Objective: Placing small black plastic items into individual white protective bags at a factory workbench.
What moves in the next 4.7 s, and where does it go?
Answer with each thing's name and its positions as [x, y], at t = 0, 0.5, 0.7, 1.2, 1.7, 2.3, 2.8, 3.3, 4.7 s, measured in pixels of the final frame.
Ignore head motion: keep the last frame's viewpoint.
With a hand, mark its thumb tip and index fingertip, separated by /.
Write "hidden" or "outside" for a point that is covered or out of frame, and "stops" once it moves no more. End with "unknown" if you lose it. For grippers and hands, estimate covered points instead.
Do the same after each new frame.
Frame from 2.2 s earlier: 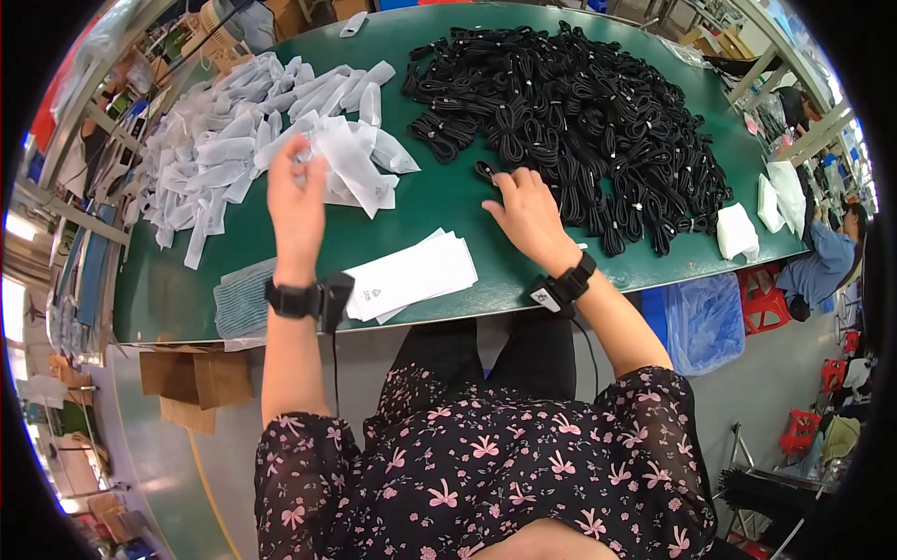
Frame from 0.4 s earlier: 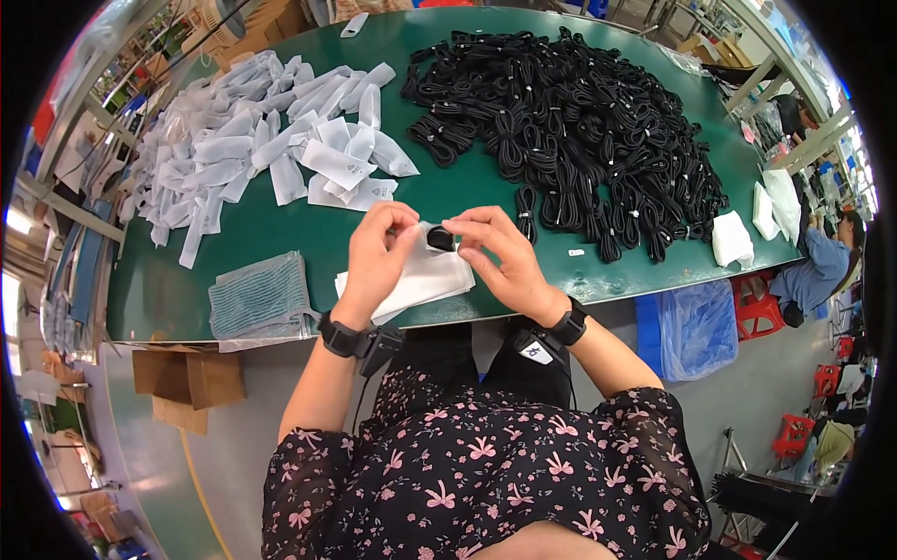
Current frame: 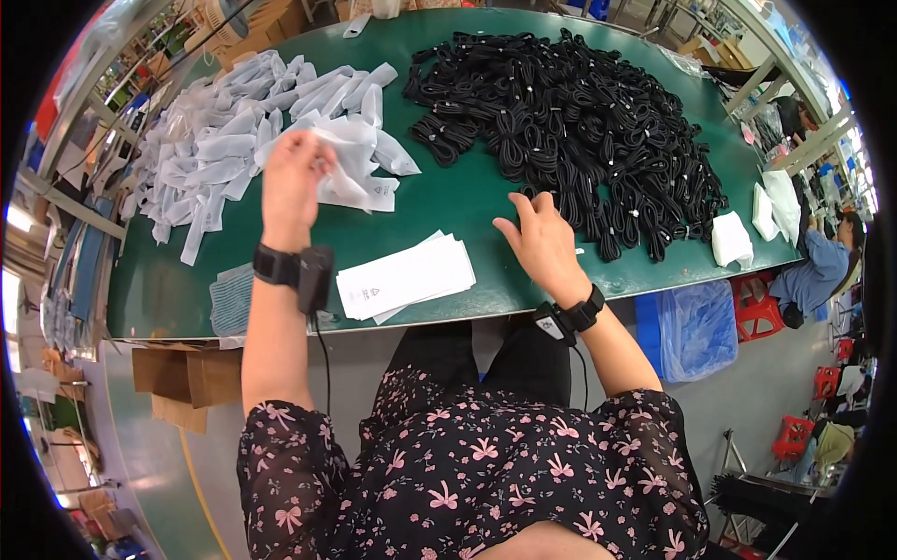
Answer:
coiled black cable: [527, 200] [521, 214] [520, 216] [507, 229] [488, 251] [483, 283] [442, 242] hidden hidden
white protective bag: [404, 277] [404, 277] [404, 277] [404, 277] [402, 277] [422, 277] [440, 250] [385, 164] [385, 164]
coiled black cable: hidden hidden hidden hidden hidden hidden [570, 209] [568, 210] [485, 259]
white protective bag: hidden hidden hidden hidden hidden hidden hidden [399, 276] [446, 275]
left hand: [318, 136]/[326, 141] [316, 155]/[314, 151] [294, 139]/[295, 132] [443, 265]/[438, 254] [439, 260]/[435, 256] [449, 270]/[448, 267] [411, 218]/[412, 218] [442, 263]/[438, 252] [449, 257]/[444, 253]
right hand: [509, 224]/[512, 203] [528, 241]/[526, 217] [527, 242]/[528, 212] [512, 244]/[517, 220] [506, 267]/[496, 243] [492, 282]/[480, 260] [488, 252]/[483, 228] [559, 214]/[572, 203] [473, 265]/[483, 244]

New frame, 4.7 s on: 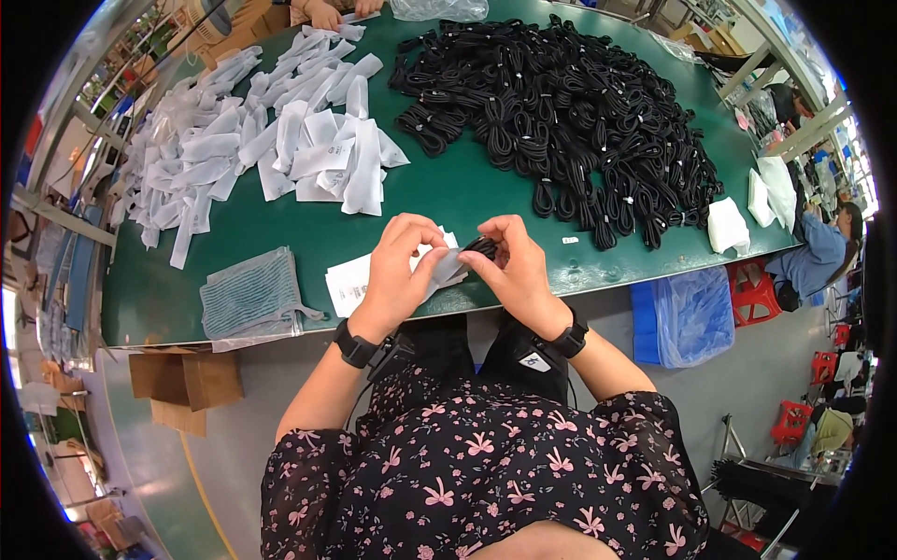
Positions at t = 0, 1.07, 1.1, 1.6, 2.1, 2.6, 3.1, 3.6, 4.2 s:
white protective bag: [437, 269] [357, 195] stops
coiled black cable: [544, 197] [551, 211] [550, 219] [474, 264] [461, 264] [448, 247] [440, 238] [456, 237] hidden
white protective bag: hidden [391, 274] [391, 274] [394, 273] [405, 264] [422, 254] [431, 276] [439, 283] [456, 284]
left hand: [440, 251]/[435, 246] [436, 260]/[429, 256] [436, 261]/[429, 258] [430, 260]/[425, 256] [427, 258]/[424, 255] [430, 239]/[427, 238] [421, 215]/[440, 215] [434, 237]/[454, 229] [465, 280]/[461, 246]
right hand: [465, 258]/[474, 236] [557, 222]/[563, 214] [558, 226]/[562, 219] [508, 266]/[500, 256] [479, 275]/[477, 262] [462, 256]/[462, 235] [456, 252]/[456, 235] [457, 261]/[465, 252] [471, 233]/[478, 228]

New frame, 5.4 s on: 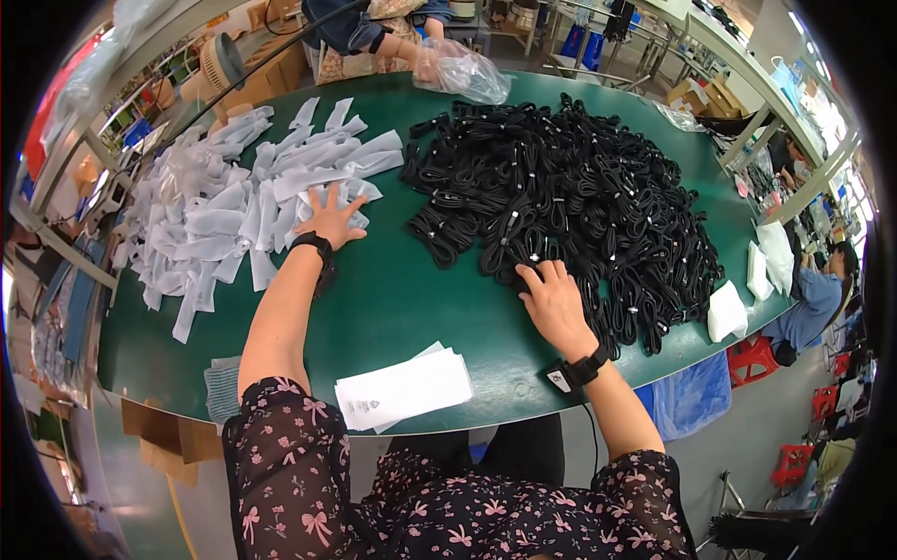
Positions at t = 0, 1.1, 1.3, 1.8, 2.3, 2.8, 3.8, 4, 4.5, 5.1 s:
coiled black cable: [533, 276] [489, 355] [489, 359] [483, 383] [484, 371] hidden hidden hidden hidden hidden
white protective bag: [402, 388] [402, 388] [401, 386] [407, 374] [445, 379] [395, 281] [316, 241] stops
left hand: [358, 240]/[365, 199] [448, 370]/[441, 367] [450, 368]/[444, 365] [444, 371]/[440, 367] [451, 368]/[448, 364] [357, 262]/[365, 262] unknown
right hand: [528, 294]/[522, 267] [516, 364]/[504, 350] [516, 368]/[504, 354] [510, 378]/[492, 373] [483, 379]/[484, 358] [491, 373]/[489, 361] [530, 500]/[519, 492] [535, 472]/[525, 464] [512, 461]/[503, 454] [501, 439]/[494, 434]

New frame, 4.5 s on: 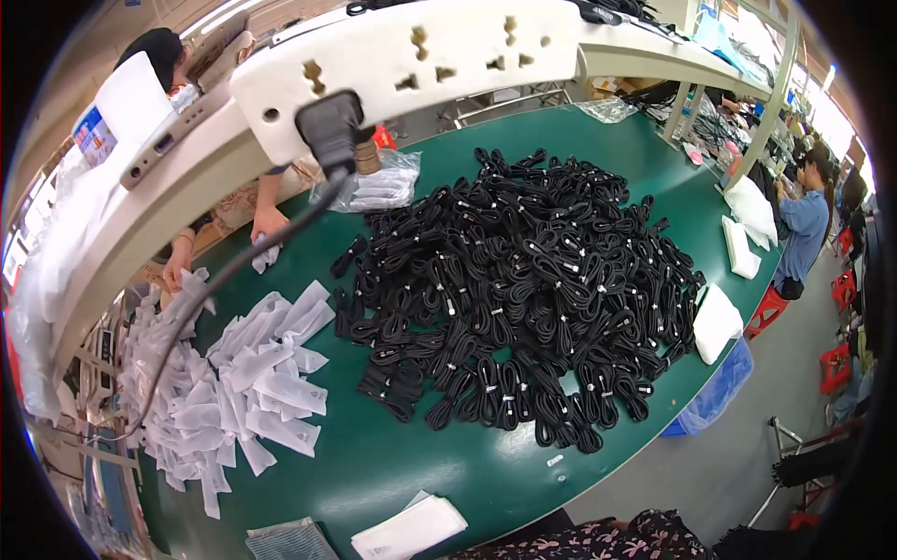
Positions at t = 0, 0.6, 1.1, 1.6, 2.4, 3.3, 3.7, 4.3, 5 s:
coiled black cable: hidden hidden hidden hidden hidden [531, 424] [501, 447] [475, 458] [467, 500]
right hand: [548, 515]/[539, 510] [531, 500]/[523, 497] [529, 509]/[523, 507] [524, 472]/[518, 472] [568, 499]/[560, 500] [527, 435]/[539, 420] [510, 457]/[517, 445] [492, 470]/[499, 466] [489, 504]/[490, 496]

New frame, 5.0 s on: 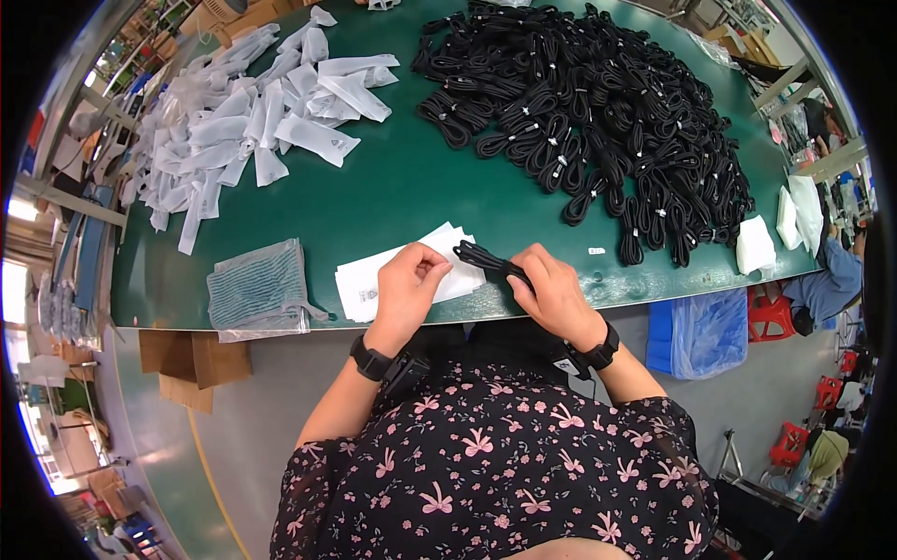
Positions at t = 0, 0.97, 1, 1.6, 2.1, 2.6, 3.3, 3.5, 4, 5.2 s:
coiled black cable: [492, 262] [486, 272] [487, 271] [481, 258] [522, 234] [505, 242] [490, 212] hidden hidden hidden
white protective bag: [406, 273] [405, 272] [405, 272] [428, 257] [431, 242] [434, 236] [438, 223] [438, 194] [344, 130] [344, 130]
coiled black cable: hidden hidden hidden hidden hidden hidden hidden hidden [606, 194] [466, 251]
white protective bag: hidden hidden hidden hidden hidden hidden hidden [409, 277] [409, 277] [436, 256]
left hand: [447, 271]/[439, 266] [436, 264]/[432, 262] [437, 265]/[434, 263] [434, 247]/[429, 244] [444, 232]/[440, 227] [454, 229]/[450, 224] [453, 208]/[447, 206] [403, 159]/[406, 157] [454, 273]/[448, 261] [453, 247]/[446, 242]
right hand: [514, 278]/[520, 264] [509, 284]/[514, 271] [509, 285]/[513, 272] [502, 261]/[495, 248] [531, 237]/[539, 216] [525, 254]/[527, 238] [480, 228]/[489, 193] [488, 214]/[498, 180] [585, 217]/[595, 207] [484, 266]/[476, 243]

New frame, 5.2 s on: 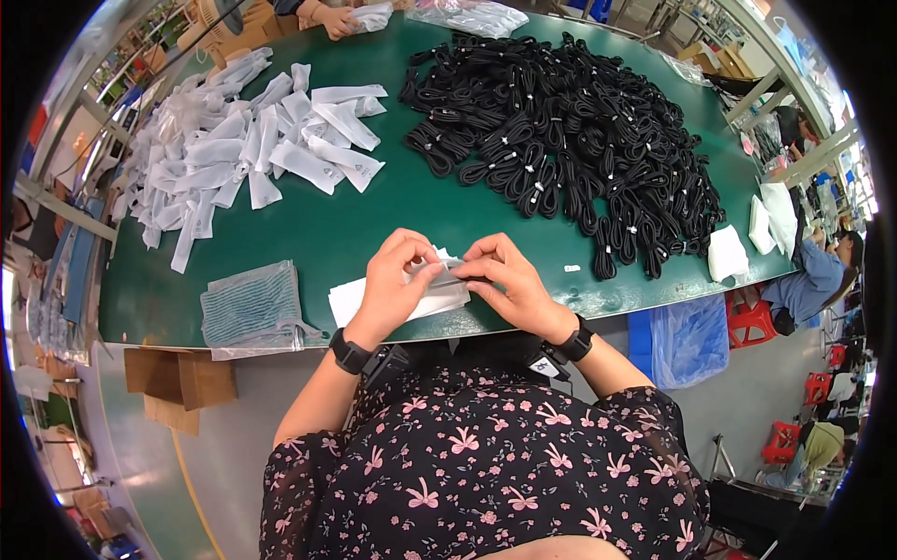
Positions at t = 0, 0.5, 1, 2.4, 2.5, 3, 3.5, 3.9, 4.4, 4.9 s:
white protective bag: [428, 273] [361, 189] stops
coiled black cable: hidden [543, 179] [530, 230] [462, 246] [441, 234] hidden hidden hidden hidden hidden
white protective bag: hidden [403, 290] [403, 290] [434, 259] [435, 243] [386, 150] stops
coiled black cable: hidden hidden hidden hidden hidden [536, 200] [489, 270] [479, 291] [469, 270] [438, 224]
white protective bag: hidden hidden hidden hidden hidden [392, 296] [395, 293] [395, 274] [426, 267] [433, 243]
left hand: [439, 268]/[432, 264] [401, 234]/[395, 220] [438, 285]/[433, 281] [433, 244]/[430, 239] [410, 213]/[409, 212] [440, 286]/[434, 276] [432, 282]/[429, 281] [432, 283]/[433, 279] [424, 256]/[421, 250] [420, 202]/[436, 203]
right hand: [468, 284]/[460, 263] [526, 199]/[534, 183] [545, 235]/[543, 222] [465, 261]/[465, 239] [471, 241]/[472, 218] [521, 213]/[531, 201] [494, 280]/[495, 265] [484, 291]/[483, 291] [467, 285]/[462, 257] [457, 246]/[457, 214]

